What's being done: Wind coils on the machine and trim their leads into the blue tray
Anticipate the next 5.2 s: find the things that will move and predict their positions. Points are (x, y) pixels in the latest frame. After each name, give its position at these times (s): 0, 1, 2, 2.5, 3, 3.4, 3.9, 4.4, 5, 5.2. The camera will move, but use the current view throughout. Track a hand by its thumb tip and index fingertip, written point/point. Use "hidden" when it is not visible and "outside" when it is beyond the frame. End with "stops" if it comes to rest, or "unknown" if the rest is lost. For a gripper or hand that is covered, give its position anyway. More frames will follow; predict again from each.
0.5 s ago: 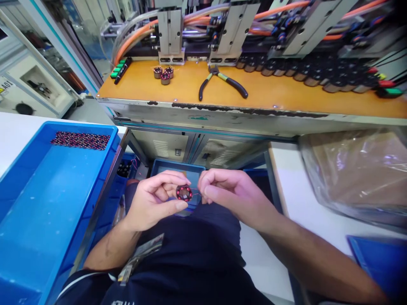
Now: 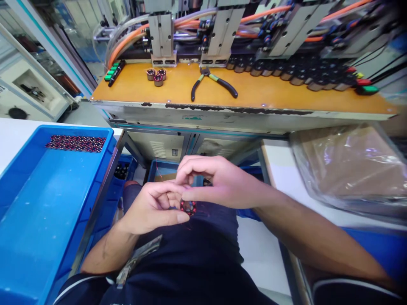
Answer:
red wire-wound stator coil: (188, 207) (181, 205) (183, 214) (183, 210) (186, 199) (181, 198) (183, 202) (183, 210) (177, 200) (183, 209)
left hand: (189, 220)/(192, 198) (183, 223)/(184, 198) (186, 239)/(189, 206) (185, 231)/(190, 203) (190, 220)/(189, 189) (181, 227)/(174, 208) (172, 215)/(185, 199) (165, 208)/(186, 205) (169, 225)/(159, 203) (165, 202)/(187, 202)
right hand: (183, 196)/(185, 190) (190, 199)/(196, 212) (202, 213)/(192, 206) (197, 211)/(195, 213) (198, 200)/(194, 205) (195, 196)/(193, 200) (192, 205)/(194, 206) (191, 210)/(194, 212) (193, 196)/(189, 200) (196, 205)/(192, 209)

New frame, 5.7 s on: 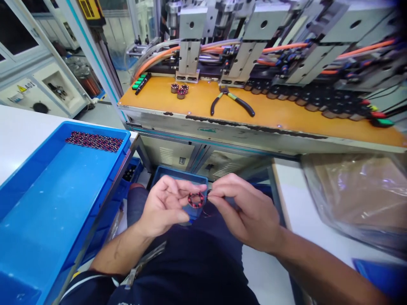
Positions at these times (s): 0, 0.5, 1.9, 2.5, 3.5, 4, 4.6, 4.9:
red wire-wound stator coil: (196, 200) (197, 191) (204, 192) (203, 194) (191, 196) (171, 180) (176, 180) (182, 184)
black and green cutting pliers: (229, 99) (229, 99) (229, 99) (229, 99) (229, 99) (227, 99) (211, 216) (210, 218)
left hand: (192, 216)/(180, 194) (199, 208)/(196, 191) (206, 209)/(201, 184) (202, 208)/(209, 187) (187, 206)/(197, 198) (175, 189)/(177, 181) (176, 191)/(180, 182) (180, 194)/(186, 186)
right hand: (213, 195)/(210, 200) (215, 194)/(213, 199) (209, 199)/(210, 194) (212, 201)/(209, 202) (214, 170)/(220, 182) (215, 117)/(226, 102) (210, 229)/(201, 199) (212, 245)/(202, 201)

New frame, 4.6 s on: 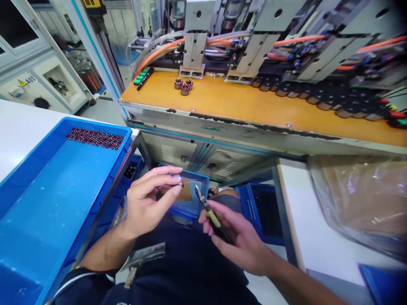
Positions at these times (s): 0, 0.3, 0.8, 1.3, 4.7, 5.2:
red wire-wound stator coil: (177, 180) (184, 185) (185, 186) (183, 188) (126, 157) (105, 146)
left hand: (178, 192)/(182, 184) (182, 196)/(188, 188) (183, 197)/(189, 189) (183, 201)/(185, 196) (127, 163)/(128, 154) (115, 147)/(113, 135)
right hand: (212, 231)/(203, 201) (215, 248)/(205, 204) (215, 242)/(212, 206) (215, 240)/(207, 205) unknown

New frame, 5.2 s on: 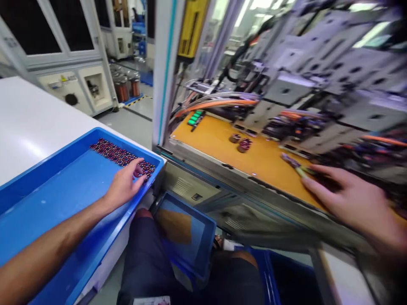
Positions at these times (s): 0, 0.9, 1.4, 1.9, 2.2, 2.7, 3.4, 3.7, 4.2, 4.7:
red wire-wound stator coil: (243, 147) (241, 159) (278, 283) outside outside outside outside outside outside outside
black and green cutting pliers: hidden (293, 156) (329, 175) stops
left hand: (148, 176)/(149, 161) (255, 168)/(234, 142) (281, 298)/(301, 270) outside/(297, 291) outside outside outside outside outside outside

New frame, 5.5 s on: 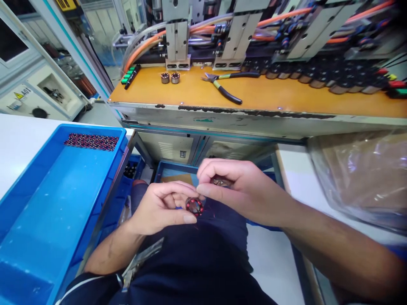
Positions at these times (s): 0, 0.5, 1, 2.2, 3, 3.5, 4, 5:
red wire-wound stator coil: (195, 207) (195, 205) (194, 211) (189, 213) (194, 199) (185, 211) (172, 199) (182, 207)
left hand: (196, 225)/(198, 196) (198, 224)/(198, 199) (197, 232)/(198, 201) (192, 236)/(197, 205) (194, 212)/(199, 192) (166, 236)/(175, 204) (167, 219)/(181, 195) (171, 230)/(166, 202)
right hand: (196, 187)/(208, 197) (200, 198)/(206, 209) (205, 205)/(215, 219) (206, 216)/(201, 217) (207, 202)/(204, 206) (202, 207)/(200, 212) unknown

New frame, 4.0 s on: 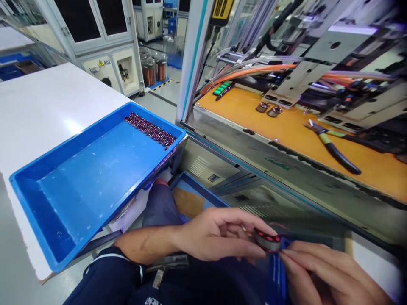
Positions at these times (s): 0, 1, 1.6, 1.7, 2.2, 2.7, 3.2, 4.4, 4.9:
red wire-wound stator coil: (268, 240) (303, 265) (290, 241) (295, 251) (285, 238) (281, 236) (274, 232) (300, 237) (284, 231)
left hand: (268, 263)/(275, 240) (293, 288)/(275, 244) (292, 286)/(274, 251) (289, 283)/(267, 244) (284, 256)/(281, 233) (279, 255)/(276, 232) (275, 256)/(276, 234) (280, 247)/(312, 236) (274, 242)/(304, 241)

